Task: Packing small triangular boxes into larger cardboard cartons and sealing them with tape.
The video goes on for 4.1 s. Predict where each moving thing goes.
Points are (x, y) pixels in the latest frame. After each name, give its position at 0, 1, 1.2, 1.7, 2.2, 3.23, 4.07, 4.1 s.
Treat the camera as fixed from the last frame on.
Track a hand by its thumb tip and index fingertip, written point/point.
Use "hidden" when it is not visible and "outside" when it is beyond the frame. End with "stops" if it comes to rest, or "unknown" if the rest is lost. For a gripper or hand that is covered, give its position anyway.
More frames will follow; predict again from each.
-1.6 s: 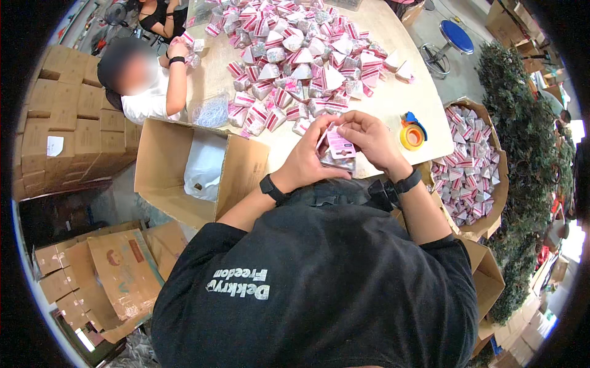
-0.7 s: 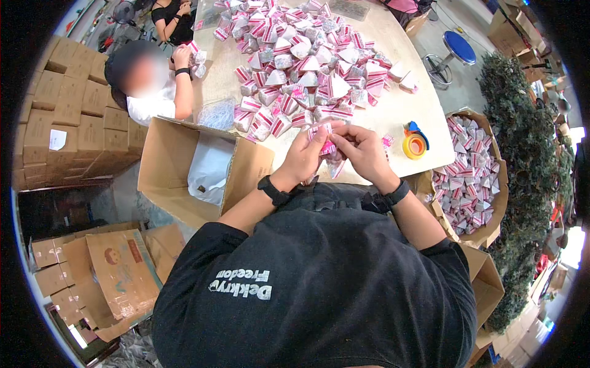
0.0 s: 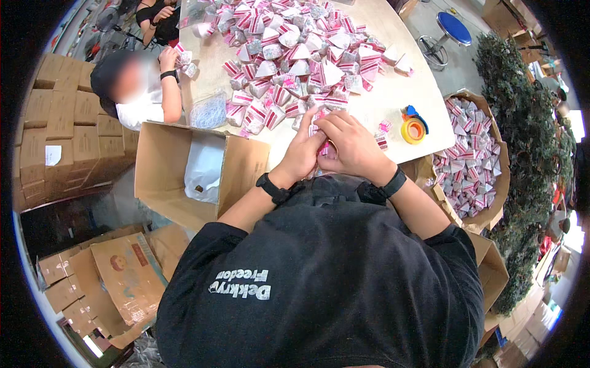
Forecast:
bunch of cake-slice ornaments with pink tags: (327, 155) (280, 145) (293, 137) (292, 141) (275, 157) (310, 143) (306, 151) (306, 152)
pink-striped cake-slice ornament: (381, 141) (373, 143) (333, 125) (295, 113) hidden hidden hidden hidden
left hand: (321, 129)/(321, 107) (281, 129)/(283, 127) (298, 145)/(298, 125) (289, 151)/(290, 128) (269, 158)/(277, 145) (316, 154)/(301, 118) (315, 146)/(313, 130) (315, 144)/(314, 128)
right hand: (324, 154)/(319, 121) (374, 128)/(379, 126) (350, 138)/(351, 133) (303, 132)/(302, 111) (318, 123)/(317, 111) (312, 145)/(308, 138) (308, 163)/(289, 131) (309, 162)/(289, 130)

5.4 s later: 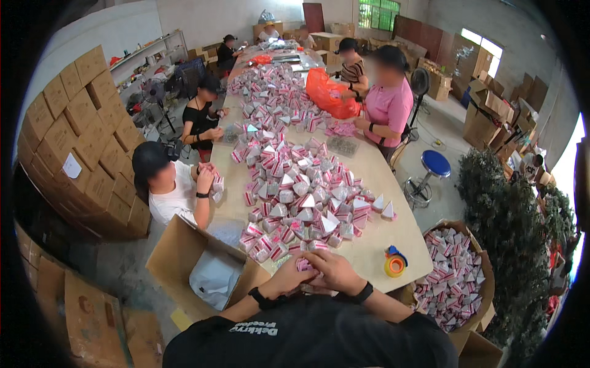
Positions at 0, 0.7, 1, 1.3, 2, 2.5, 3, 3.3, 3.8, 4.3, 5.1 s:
bunch of cake-slice ornaments with pink tags: (308, 274) (307, 275) (304, 276) (297, 275) (331, 271) (356, 270) (355, 273) (340, 268) (328, 264) (325, 249) (338, 241)
left hand: (317, 272)/(316, 257) (314, 262)/(313, 252) (311, 262)/(312, 251) (305, 261)/(306, 251) (331, 252)/(331, 242) (342, 245)/(346, 245) (330, 247)/(344, 255) (320, 242)/(330, 255) (296, 239)/(309, 242) (291, 228)/(299, 229) (360, 261)/(351, 226)
right hand: (310, 282)/(305, 256) (309, 278)/(303, 252) (306, 278)/(300, 250) (302, 280)/(298, 251) (333, 274)/(334, 243) (388, 233)/(397, 208) (362, 252)/(364, 244) (350, 286)/(351, 284) (356, 288)/(355, 286) (357, 295)/(359, 293) (358, 258)/(356, 253)

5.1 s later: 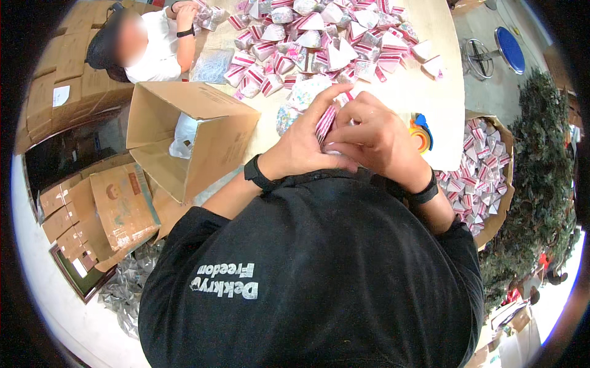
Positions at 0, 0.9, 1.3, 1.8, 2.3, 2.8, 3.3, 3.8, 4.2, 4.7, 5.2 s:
bunch of cake-slice ornaments with pink tags: (315, 112) (363, 134) (392, 153) (401, 171) (360, 147) (341, 123) (327, 94) (310, 65) (361, 112) (340, 142) (265, 140)
pink-striped cake-slice ornament: hidden hidden hidden hidden (388, 61) (388, 61) (388, 61) (356, 74) (380, 180) (372, 191) hidden
left hand: (346, 152)/(346, 88) (390, 125)/(396, 94) (428, 161)/(433, 133) (429, 175)/(441, 160) (380, 132)/(384, 105) (352, 101)/(350, 82) (308, 79)/(318, 82) (242, 38)/(268, 33) (359, 144)/(350, 86) (359, 169)/(376, 129) (286, 131)/(285, 101)
right hand: (339, 150)/(338, 141) (379, 151)/(387, 106) (411, 172)/(430, 141) (413, 191)/(439, 164) (370, 157)/(379, 119) (347, 127)/(342, 87) (379, 82)/(386, 81) (388, 77)/(391, 73) (381, 151)/(384, 141) (360, 174)/(361, 160) (285, 149)/(261, 121)

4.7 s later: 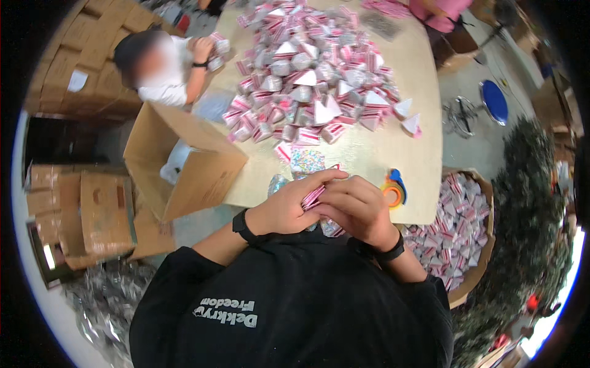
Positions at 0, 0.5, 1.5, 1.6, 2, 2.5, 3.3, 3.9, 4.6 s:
bunch of cake-slice ornaments with pink tags: (307, 182) (245, 175) (249, 154) (248, 154) (241, 153) (224, 149) (232, 155) (292, 220) (328, 286)
thin clear plastic tag loop: hidden hidden hidden hidden hidden (221, 93) (225, 99) (293, 224) (337, 281)
left hand: (324, 209)/(341, 173) (264, 170)/(268, 143) (250, 170)/(252, 166) (249, 170)/(250, 166) (239, 170)/(239, 166) (221, 160)/(222, 156) (248, 156)/(245, 156) (305, 242)/(311, 186) (323, 290)/(362, 227)
right hand: (323, 212)/(323, 198) (260, 186)/(243, 156) (243, 108)/(242, 102) (241, 108)/(240, 101) (240, 107)/(241, 104) (224, 91)/(225, 91) (227, 99)/(228, 96) (299, 232)/(305, 224) (339, 287)/(349, 283)

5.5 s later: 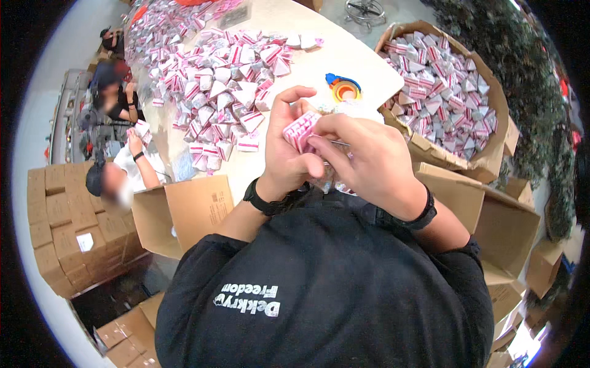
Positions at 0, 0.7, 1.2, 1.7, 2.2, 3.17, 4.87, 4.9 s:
bunch of cake-slice ornaments with pink tags: (323, 143) (308, 142) (316, 141) (312, 146) (311, 144) (309, 142) stops
left hand: (318, 175)/(307, 88) (358, 217)/(342, 126) (355, 191)/(362, 162) (351, 188)/(348, 164) (351, 188)/(348, 168) (350, 181)/(346, 161) (350, 179)/(345, 153) (351, 179)/(345, 153)
right hand: (318, 144)/(323, 125) (343, 174)/(330, 155) (359, 188)/(343, 179) (359, 190)/(357, 180) (374, 191)/(382, 161) (382, 176)/(385, 139) (386, 184)/(389, 153) (385, 184)/(389, 153)

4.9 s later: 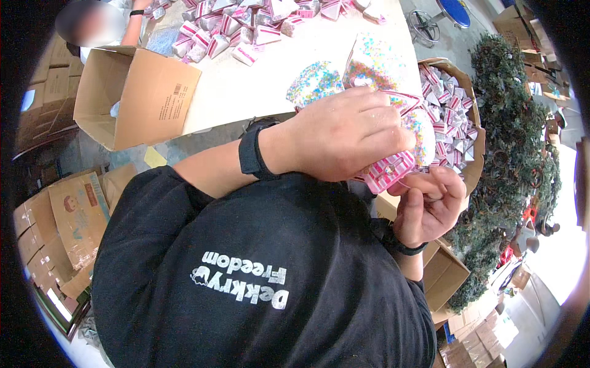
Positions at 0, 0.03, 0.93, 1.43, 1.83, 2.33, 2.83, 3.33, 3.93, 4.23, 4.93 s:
bunch of cake-slice ornaments with pink tags: (371, 99) (371, 99) (373, 104) (347, 104) (319, 93) (294, 49) (287, 59) (286, 60) (289, 63) (292, 57) (290, 54)
thin clear plastic tag loop: (406, 186) (406, 186) (381, 136) (367, 113) (332, 57) (306, 42) (294, 47) (293, 45) (301, 48) (313, 59) (311, 50)
left hand: (383, 164)/(404, 141) (383, 164)/(404, 141) (385, 168)/(405, 149) (365, 136)/(389, 107) (321, 65)/(334, 50) (297, 45)/(302, 44) (285, 44)/(288, 47) (286, 43)/(288, 42) (296, 49)/(298, 52) (308, 61)/(307, 64) (306, 54)/(307, 57)
right hand: (412, 190)/(436, 170) (412, 190)/(436, 169) (401, 181)/(427, 157) (385, 127)/(388, 107) (342, 66)/(340, 56) (313, 50)/(315, 43) (301, 58)/(303, 52) (296, 50)/(299, 53) (305, 54)/(305, 47) (315, 48)/(315, 41) (317, 45)/(315, 37)

